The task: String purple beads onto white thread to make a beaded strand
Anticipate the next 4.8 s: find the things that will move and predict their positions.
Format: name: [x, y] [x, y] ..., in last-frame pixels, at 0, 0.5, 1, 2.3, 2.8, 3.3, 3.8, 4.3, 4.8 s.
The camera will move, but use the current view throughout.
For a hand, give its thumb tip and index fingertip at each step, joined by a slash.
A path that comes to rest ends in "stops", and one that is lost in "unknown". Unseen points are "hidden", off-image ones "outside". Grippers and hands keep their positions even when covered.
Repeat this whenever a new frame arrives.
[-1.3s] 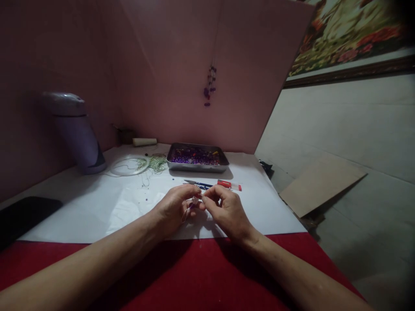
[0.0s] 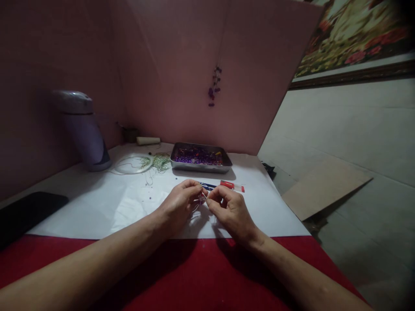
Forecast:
right hand: [211, 201]/[210, 206] [211, 201]/[210, 206] [211, 195]/[212, 198] [202, 199]/[207, 207] [210, 198]/[215, 204] [211, 193]/[215, 202] [210, 191]/[212, 199] [212, 187]/[212, 197] [213, 190]/[211, 195]

